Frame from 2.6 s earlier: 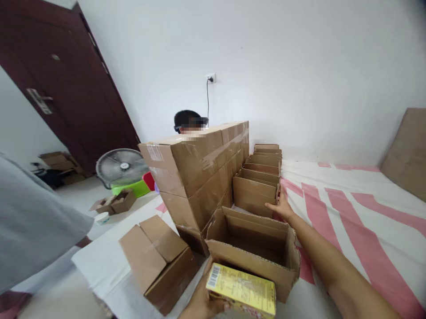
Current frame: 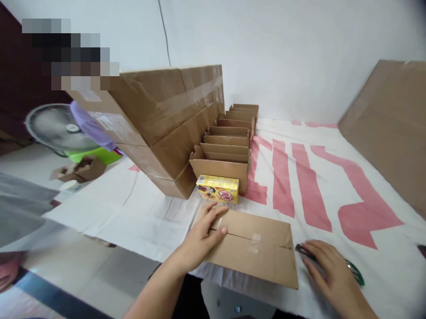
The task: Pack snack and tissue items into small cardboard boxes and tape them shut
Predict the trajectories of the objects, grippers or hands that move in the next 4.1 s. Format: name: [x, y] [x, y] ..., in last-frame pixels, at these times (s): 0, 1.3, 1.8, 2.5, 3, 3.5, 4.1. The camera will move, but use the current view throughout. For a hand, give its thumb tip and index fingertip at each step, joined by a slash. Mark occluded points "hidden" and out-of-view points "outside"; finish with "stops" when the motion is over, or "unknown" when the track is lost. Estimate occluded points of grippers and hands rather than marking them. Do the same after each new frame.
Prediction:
green utility knife: [331, 262] [256, 202] [286, 214] [330, 235] [305, 255] stops
left hand: [226, 226]/[227, 210] [216, 234]/[224, 217] [219, 234]/[225, 216] [221, 237]/[227, 218] [221, 236]/[227, 218] [221, 235]/[226, 218] [216, 237]/[213, 206]
right hand: [306, 262]/[302, 246] [243, 222]/[236, 219] [273, 231]/[261, 228] [323, 237]/[309, 230] [303, 234]/[294, 228] [315, 278]/[321, 289] [324, 289]/[323, 285]

